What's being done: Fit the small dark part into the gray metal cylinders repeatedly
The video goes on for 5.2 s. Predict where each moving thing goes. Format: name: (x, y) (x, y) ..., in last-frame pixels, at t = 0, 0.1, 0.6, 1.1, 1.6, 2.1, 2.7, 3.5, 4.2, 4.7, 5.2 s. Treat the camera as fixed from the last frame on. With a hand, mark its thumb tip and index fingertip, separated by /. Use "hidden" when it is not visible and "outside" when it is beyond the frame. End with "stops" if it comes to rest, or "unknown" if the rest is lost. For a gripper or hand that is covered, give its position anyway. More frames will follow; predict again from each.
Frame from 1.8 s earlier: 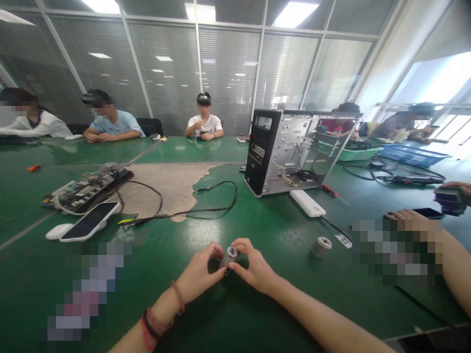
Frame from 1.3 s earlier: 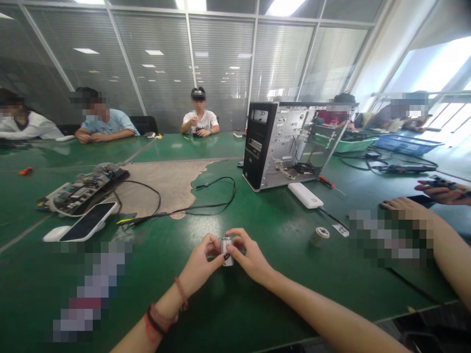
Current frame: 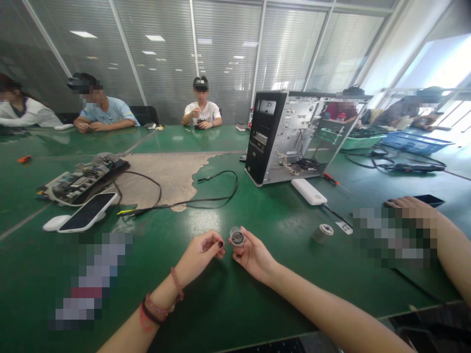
gray metal cylinder: (237, 237) (237, 237) (237, 238) (234, 239) (229, 245) (225, 249) (226, 250) (222, 252) (219, 248) stops
small dark part: hidden hidden hidden hidden hidden hidden hidden (225, 247) (233, 255) stops
left hand: (227, 243)/(223, 248) (227, 244)/(224, 248) (227, 244)/(224, 249) (226, 243)/(226, 247) (227, 259)/(232, 234) (224, 251)/(232, 232) (228, 257)/(231, 243) (228, 261)/(228, 254) (226, 259)/(224, 252) (218, 262)/(222, 253) (214, 251)/(220, 250)
right hand: (240, 228)/(236, 237) (241, 228)/(236, 237) (240, 230)/(237, 237) (239, 231)/(234, 234) (231, 255)/(231, 242) (231, 261)/(234, 240) (233, 259)/(232, 243) (230, 243)/(227, 243) (236, 253)/(232, 256) (234, 245)/(228, 244) (222, 254)/(222, 240)

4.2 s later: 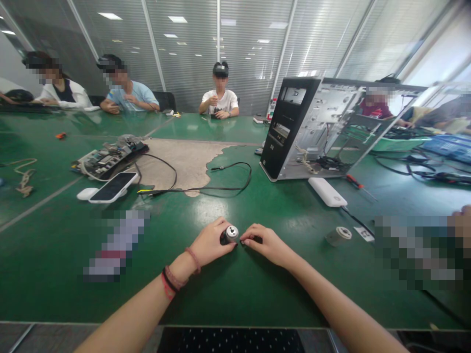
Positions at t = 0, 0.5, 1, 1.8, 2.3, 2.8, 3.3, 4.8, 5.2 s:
gray metal cylinder: (230, 234) (232, 236) (232, 233) (327, 216) stops
gray metal cylinder: (339, 236) (339, 236) (339, 236) (339, 236) (339, 236) (339, 236) (339, 236) (233, 230) (231, 231)
small dark part: (242, 242) (243, 242) (243, 242) (243, 242) (242, 239) (338, 203) (331, 207) hidden hidden
left hand: (235, 245)/(234, 239) (227, 246)/(232, 239) (224, 236)/(230, 236) (224, 234)/(229, 233) (224, 233)/(229, 233) (224, 233)/(229, 233) (224, 233)/(229, 233) (232, 226)/(231, 223) (232, 222)/(232, 218)
right hand: (246, 241)/(242, 243) (245, 234)/(239, 231) (233, 240)/(233, 227) (323, 213)/(330, 208) (244, 244)/(242, 242) (339, 205)/(336, 204) (337, 211)/(335, 207) (237, 222)/(238, 219) (236, 223)/(234, 222)

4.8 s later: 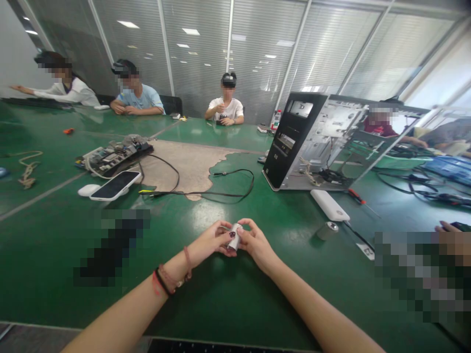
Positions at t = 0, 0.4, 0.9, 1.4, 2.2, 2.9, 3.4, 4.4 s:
gray metal cylinder: (235, 237) (233, 237) (239, 234) (247, 231) (239, 236) (236, 236) (236, 241) (235, 245)
left hand: (234, 233)/(232, 229) (234, 229)/(234, 224) (231, 229)/(236, 225) (229, 230)/(231, 223) (238, 238)/(237, 228) (241, 246)/(242, 233) (234, 244)/(241, 235) (238, 255)/(239, 246)
right hand: (239, 229)/(240, 225) (238, 230)/(235, 228) (243, 226)/(232, 231) (250, 225)/(241, 232) (243, 240)/(248, 225) (250, 241)/(247, 225) (250, 238)/(246, 225) (242, 246)/(238, 241)

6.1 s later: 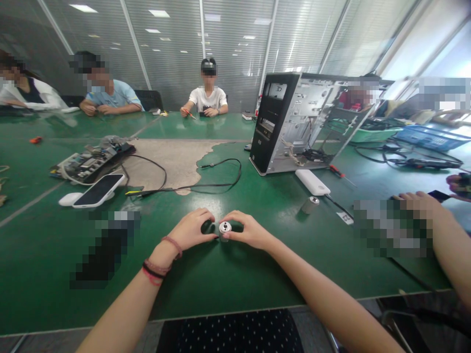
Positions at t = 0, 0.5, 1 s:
gray metal cylinder: (224, 230) (264, 198) (316, 216)
right hand: (224, 237)/(221, 225) (265, 203)/(263, 192) (317, 214)/(319, 211)

